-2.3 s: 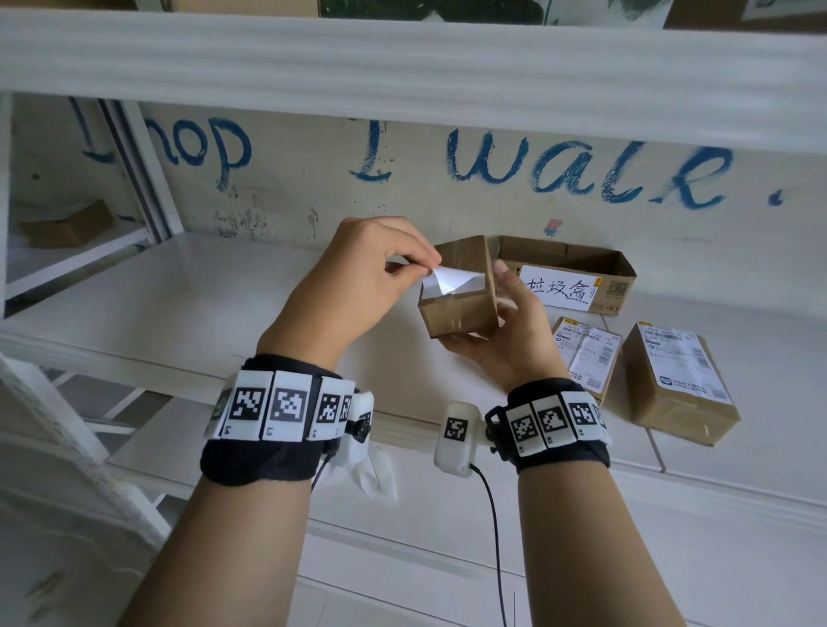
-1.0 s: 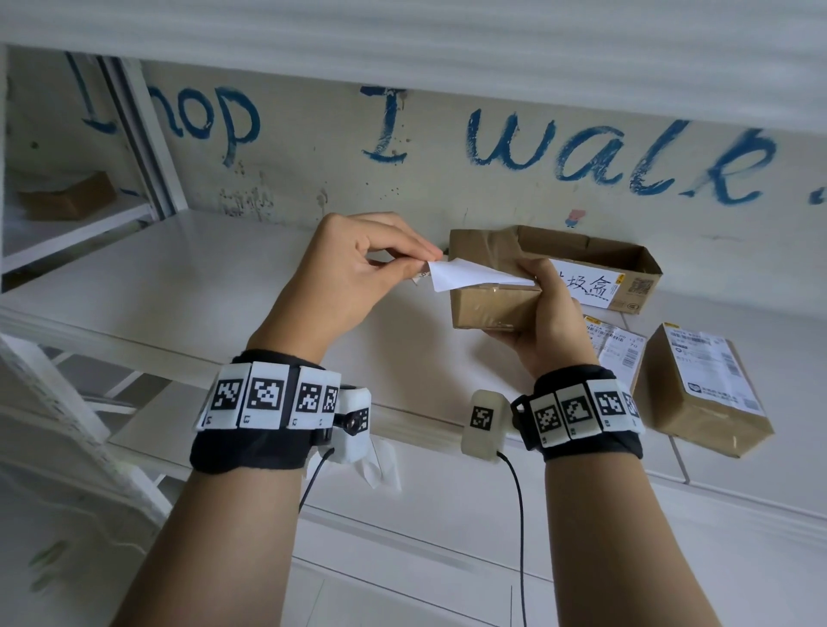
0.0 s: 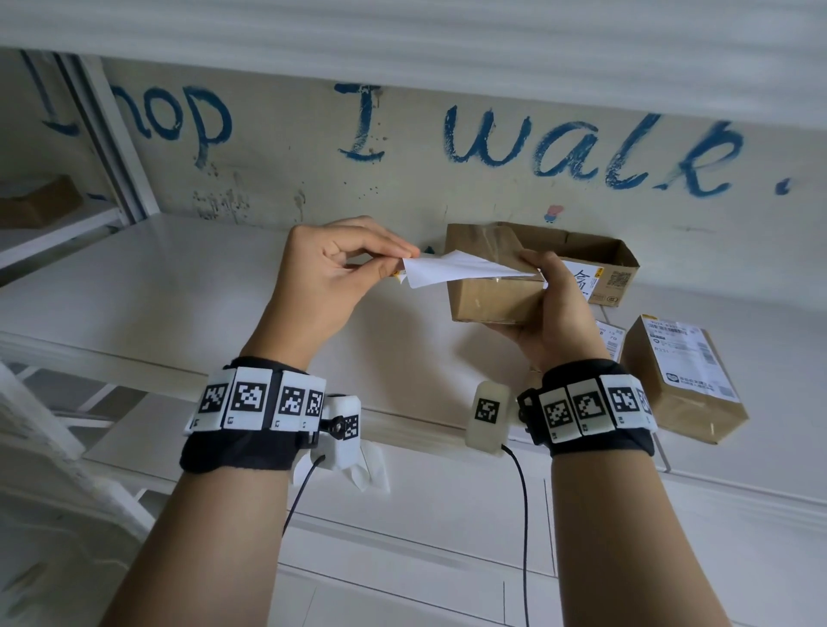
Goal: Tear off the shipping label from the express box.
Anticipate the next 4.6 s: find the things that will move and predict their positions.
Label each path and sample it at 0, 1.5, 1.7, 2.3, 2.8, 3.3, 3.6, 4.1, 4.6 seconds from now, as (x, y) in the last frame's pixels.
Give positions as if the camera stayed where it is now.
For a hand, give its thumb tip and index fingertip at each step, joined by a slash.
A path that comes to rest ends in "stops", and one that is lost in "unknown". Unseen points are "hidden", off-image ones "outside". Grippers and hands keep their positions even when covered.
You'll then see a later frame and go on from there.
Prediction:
taped brown cardboard box: (492, 275) (493, 292) (493, 296) (500, 289) (507, 291) (517, 287) (517, 280) (506, 284) (487, 289)
white shipping label: (459, 268) (484, 291) (491, 283) (493, 300) (501, 309) (495, 306) (489, 296) (482, 304) (460, 310)
left hand: (395, 264)/(407, 248) (464, 290)/(472, 283) (453, 295)/(492, 237) (457, 301)/(477, 300) (462, 302)/(488, 300) (454, 298)/(481, 294) (457, 289)/(477, 286) (462, 297)/(465, 294) (453, 304)/(454, 317)
right hand: (519, 257)/(504, 261) (513, 275)/(514, 290) (507, 276)/(499, 293) (521, 266)/(523, 290) (534, 269)/(550, 289) (543, 265)/(550, 286) (544, 256)/(538, 274) (530, 266)/(538, 288) (508, 276)/(499, 302)

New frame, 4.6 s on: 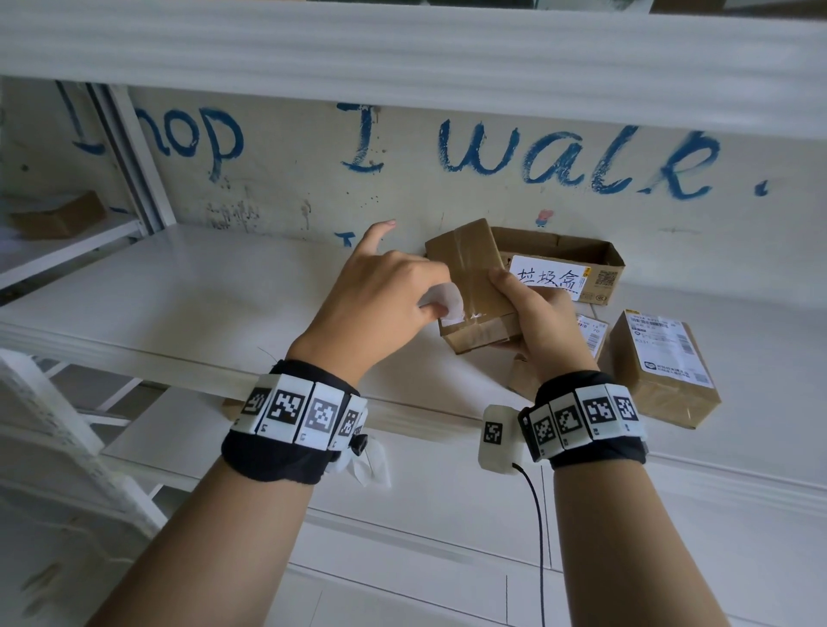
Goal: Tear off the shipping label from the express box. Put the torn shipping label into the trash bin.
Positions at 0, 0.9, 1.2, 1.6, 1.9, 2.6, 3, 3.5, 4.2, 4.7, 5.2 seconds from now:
taped brown cardboard box: (473, 284) (482, 272) (488, 269) (498, 268) (510, 264) (550, 256) (558, 267) (508, 294) (432, 324) (430, 325) (434, 336)
white shipping label: (446, 301) (446, 312) (448, 311) (451, 309) (457, 304) (484, 278) (492, 271) (465, 269) (407, 286) (405, 288) (435, 290)
left hand: (440, 297)/(441, 308) (447, 309)/(446, 321) (452, 312)/(452, 320) (460, 315)/(458, 317) (471, 308)/(469, 308) (483, 290)/(489, 303) (507, 281)/(501, 287) (467, 284)/(453, 260) (389, 283)/(402, 227) (394, 282)/(412, 242) (422, 282)/(442, 246)
right hand: (492, 272)/(485, 297) (504, 273)/(495, 288) (509, 274)/(497, 290) (516, 269)/(507, 284) (526, 268)/(521, 275) (564, 263)/(555, 267) (575, 264)/(567, 272) (527, 278)/(532, 290) (448, 295)/(453, 312) (465, 308)/(473, 302) (482, 313)/(478, 333)

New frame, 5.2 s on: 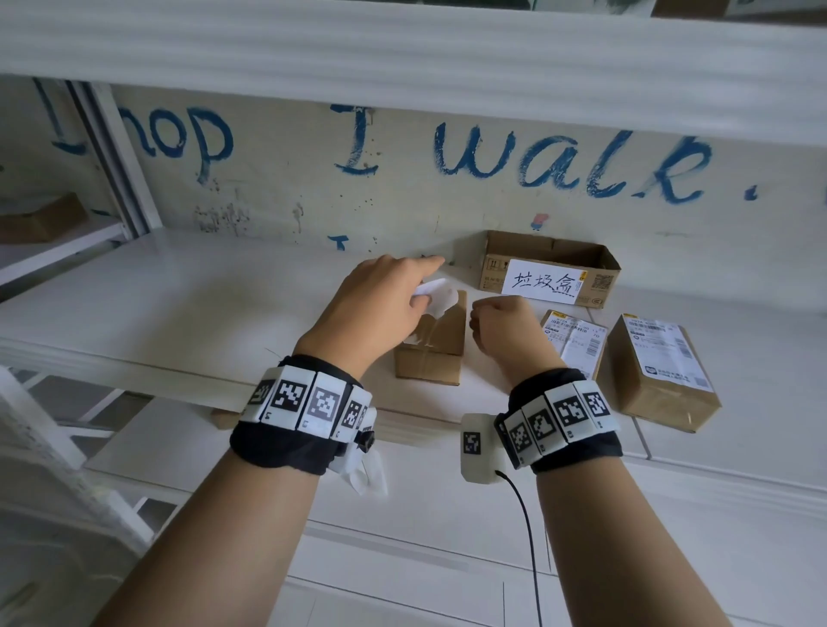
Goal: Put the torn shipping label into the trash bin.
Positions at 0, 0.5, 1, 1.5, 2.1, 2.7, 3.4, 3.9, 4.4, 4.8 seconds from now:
taped brown cardboard box: (434, 340) (434, 340) (433, 342) (434, 340) (453, 333) stops
white shipping label: (437, 296) (461, 289) (437, 272) (438, 269) (481, 260) (520, 271) (538, 267) (547, 271) (541, 282) (559, 272)
left hand: (423, 289)/(443, 251) (440, 281)/(440, 299) (412, 277)/(417, 288) (415, 268)/(420, 279) (467, 259)/(465, 267) (505, 281)/(500, 293) (525, 295)/(517, 289) (539, 289)/(543, 243) (527, 280)/(526, 253) (517, 265)/(499, 221)
right hand: (483, 319)/(479, 339) (488, 297)/(491, 315) (441, 330)/(429, 326) (454, 355)/(443, 319) (465, 322)/(475, 299) (538, 285)/(522, 269) (552, 274)/(543, 262) (568, 274)/(562, 256) (571, 281)/(569, 273) (595, 282)/(589, 264)

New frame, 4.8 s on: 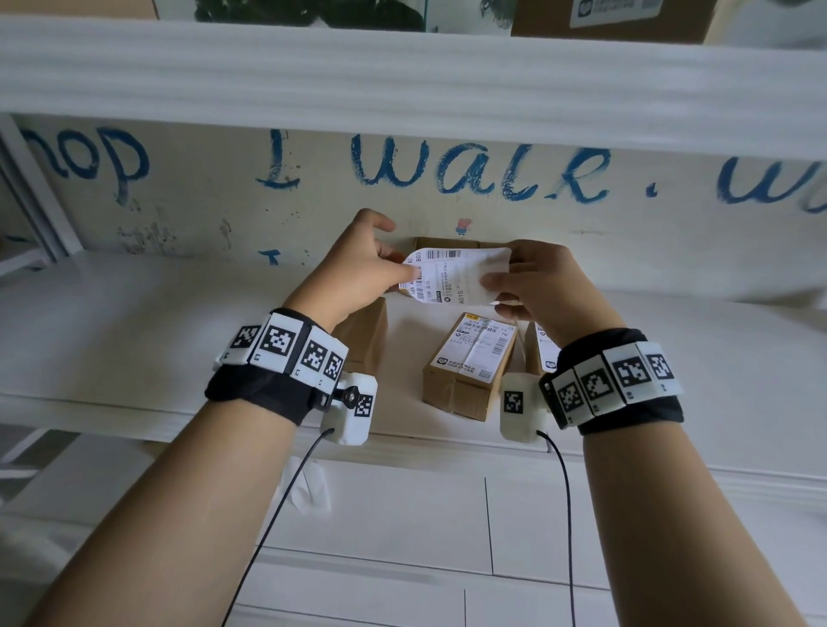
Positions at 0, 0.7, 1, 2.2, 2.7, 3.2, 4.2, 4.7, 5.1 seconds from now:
white shipping label: (455, 275) (452, 265) (464, 261) (471, 232) (471, 237) (474, 239) (472, 228) (465, 258) (465, 258)
left hand: (413, 271)/(395, 228) (399, 260)/(379, 232) (397, 254)/(385, 221) (383, 261)/(389, 255) (363, 267)/(373, 261) (364, 268)/(360, 262) (364, 267)/(356, 264) (359, 264)/(352, 263) (364, 269)/(362, 267)
right hand: (488, 283)/(484, 266) (491, 274)/(516, 231) (498, 273)/(501, 265) (487, 248)/(500, 245) (496, 239)/(502, 227) (491, 243)/(496, 241) (486, 240)/(490, 242) (486, 239)/(492, 231) (488, 235)/(491, 232)

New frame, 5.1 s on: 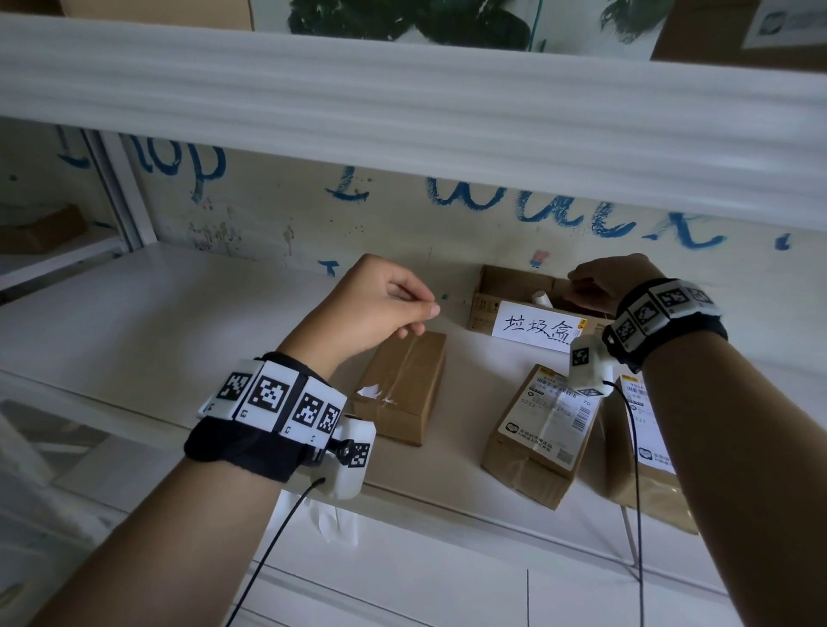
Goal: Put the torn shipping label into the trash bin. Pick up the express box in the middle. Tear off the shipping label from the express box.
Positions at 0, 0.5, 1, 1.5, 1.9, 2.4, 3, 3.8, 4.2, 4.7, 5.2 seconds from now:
small cardboard box with printed label: (543, 433) (543, 433) (543, 433) (543, 433) (543, 433) (544, 435) (522, 420) (520, 391) (510, 388) (508, 398) (506, 402)
left hand: (432, 310)/(431, 307) (449, 307)/(463, 309) (504, 334)/(516, 338) (530, 380)/(538, 392) (533, 392)/(533, 383) (537, 413)/(525, 411) (512, 406)/(503, 412) (502, 426)/(485, 359) (496, 370)/(496, 324) (481, 341)/(482, 338) (473, 330)/(474, 342)
right hand: (570, 275)/(576, 274) (586, 271)/(589, 278) (603, 313)/(606, 330) (588, 350)/(602, 378) (575, 378)/(594, 408) (564, 409)/(567, 423) (542, 398)/(555, 408) (536, 412)/(543, 393) (526, 429)/(523, 400) (530, 436)/(522, 406) (525, 435)/(520, 408)

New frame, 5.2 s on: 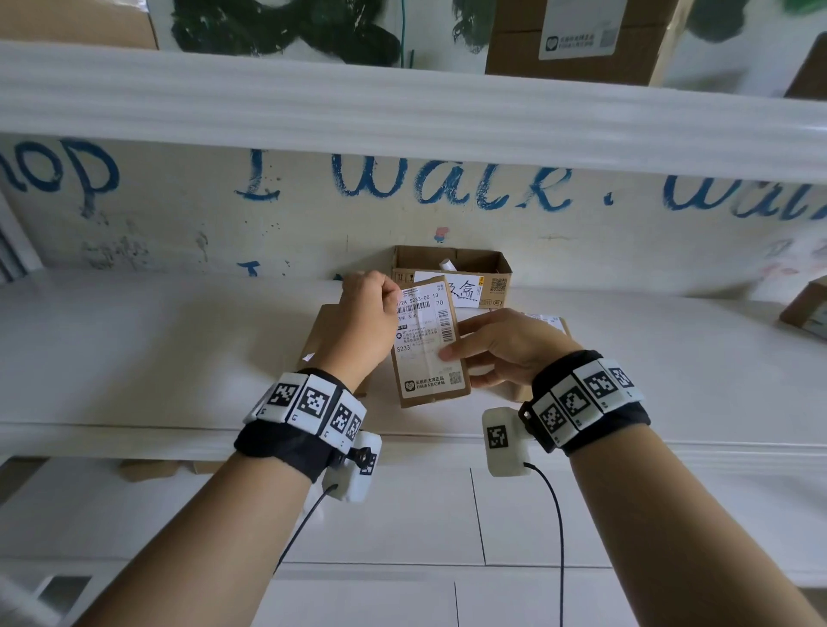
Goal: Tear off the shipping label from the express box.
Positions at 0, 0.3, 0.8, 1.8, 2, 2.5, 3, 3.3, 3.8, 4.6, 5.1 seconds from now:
small cardboard box with printed label: (428, 341) (425, 330) (429, 314) (423, 303) (423, 305) (423, 315) (421, 327) (408, 312) (403, 315) (396, 334) (399, 329)
left hand: (393, 289)/(395, 297) (398, 280)/(396, 277) (396, 266)/(393, 248) (397, 263)/(398, 262) (397, 260)/(396, 265) (395, 266)/(384, 260) (397, 274)/(402, 269) (386, 255)/(390, 247) (379, 246)/(380, 232) (373, 265)/(375, 267) (380, 262)/(382, 266)
right hand: (445, 362)/(440, 345) (442, 350)/(438, 335) (442, 329)/(442, 313) (435, 306)/(430, 302) (432, 309)/(427, 302) (436, 316)/(431, 312) (438, 323)/(431, 316) (428, 310)/(418, 304) (423, 304)/(420, 304) (414, 321)/(401, 325) (418, 310)/(407, 324)

